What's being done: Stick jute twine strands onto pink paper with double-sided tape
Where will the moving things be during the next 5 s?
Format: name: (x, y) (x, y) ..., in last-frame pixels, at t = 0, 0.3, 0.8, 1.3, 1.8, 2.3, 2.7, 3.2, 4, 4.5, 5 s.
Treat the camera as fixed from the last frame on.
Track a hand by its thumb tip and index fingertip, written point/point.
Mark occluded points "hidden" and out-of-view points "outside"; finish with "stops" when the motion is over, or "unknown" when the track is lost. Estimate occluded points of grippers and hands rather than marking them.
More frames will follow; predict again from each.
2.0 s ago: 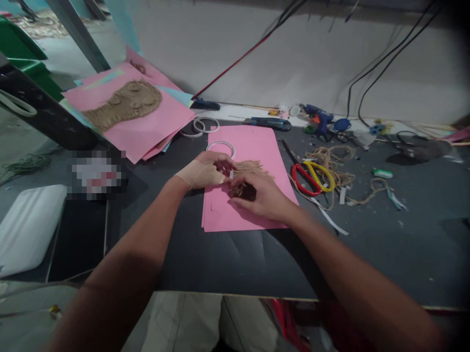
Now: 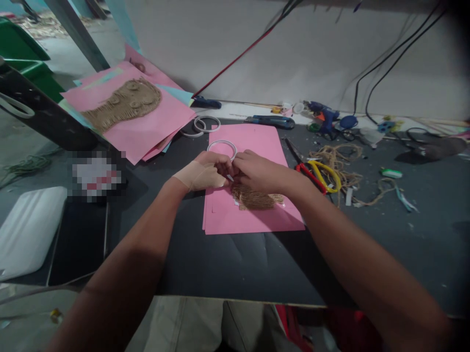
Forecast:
bunch of jute twine strands: (256, 193) (256, 193) (257, 193) (257, 193) (257, 193) (257, 192) (257, 193) (257, 193) (255, 185) (254, 181) (256, 181)
left hand: (226, 183)/(231, 178) (227, 183)/(233, 177) (226, 182)/(234, 175) (227, 183)/(236, 174) (228, 182)/(235, 175) (228, 182)/(234, 174) (230, 181)/(236, 173) (231, 180)/(232, 180) (232, 179)/(230, 177) (235, 167)/(231, 167) (237, 158)/(232, 158)
right hand: (237, 177)/(237, 181) (238, 177)/(237, 180) (242, 175)/(239, 175) (245, 175)/(238, 171) (244, 175)/(239, 171) (244, 176)/(239, 170) (244, 175)/(237, 168) (244, 176)/(237, 169) (240, 191)/(237, 195) (235, 217)/(231, 208) (232, 226)/(228, 203)

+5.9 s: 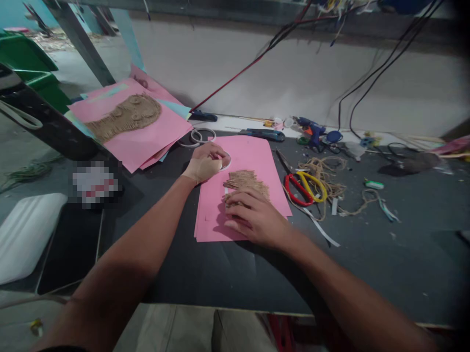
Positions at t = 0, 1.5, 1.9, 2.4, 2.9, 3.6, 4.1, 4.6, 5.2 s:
right hand: (226, 224)/(225, 217) (230, 228)/(224, 205) (229, 229)/(224, 214) (230, 229)/(225, 216) (232, 229)/(227, 215) (233, 231)/(234, 219) (234, 231)/(233, 216) (233, 226)/(236, 215) (230, 231)/(230, 215)

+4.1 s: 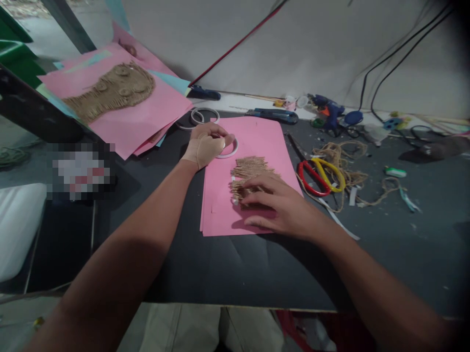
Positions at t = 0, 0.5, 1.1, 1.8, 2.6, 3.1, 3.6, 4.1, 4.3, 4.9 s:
right hand: (244, 225)/(243, 208) (243, 219)/(245, 207) (239, 224)/(238, 206) (241, 216)/(240, 207) (238, 224)/(233, 210) (243, 217)/(234, 208) (244, 213)/(238, 202) (240, 221)/(234, 198) (238, 223)/(237, 191) (236, 223)/(236, 195)

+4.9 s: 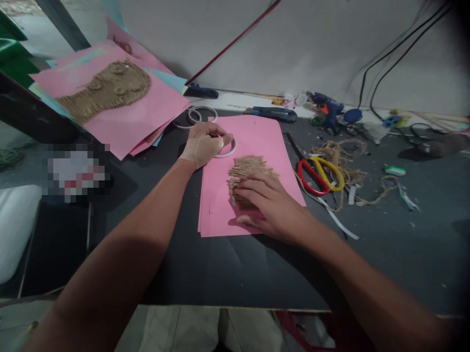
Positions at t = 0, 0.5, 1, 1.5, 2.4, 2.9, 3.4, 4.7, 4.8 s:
right hand: (234, 223)/(234, 195) (233, 225)/(232, 193) (233, 223)/(232, 191) (231, 220)/(232, 189) (231, 213)/(229, 194) (238, 206)/(233, 193) (233, 211)/(235, 186) (232, 207)/(228, 171) (236, 202)/(230, 168)

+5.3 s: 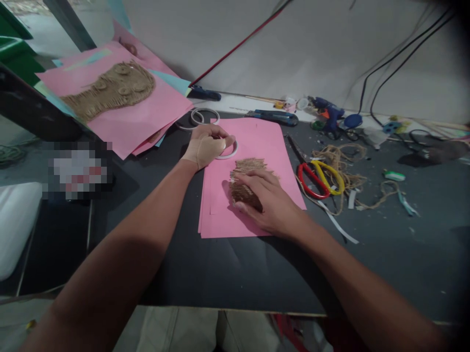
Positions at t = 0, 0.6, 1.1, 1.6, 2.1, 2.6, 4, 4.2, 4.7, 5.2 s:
right hand: (238, 203)/(231, 177) (234, 205)/(229, 176) (227, 212)/(227, 182) (228, 206)/(233, 172) (229, 201)/(239, 171) (228, 194)/(234, 173) (208, 240)/(205, 188) (214, 246)/(203, 192) (225, 213)/(234, 167) (214, 233)/(215, 180)

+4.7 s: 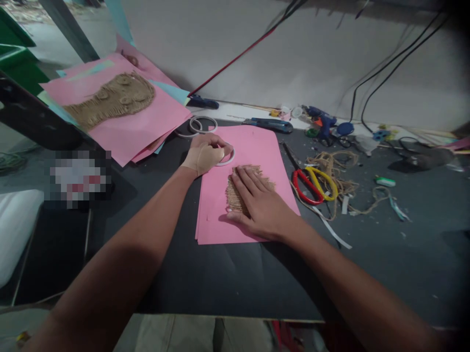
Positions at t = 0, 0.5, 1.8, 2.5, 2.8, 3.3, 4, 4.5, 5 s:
right hand: (222, 219)/(231, 174) (211, 239)/(212, 187) (211, 234)/(217, 183) (241, 209)/(234, 205) (234, 211)/(231, 212) (235, 204)/(232, 208) (234, 210)/(228, 211) (233, 228)/(231, 215) (230, 227)/(228, 222)

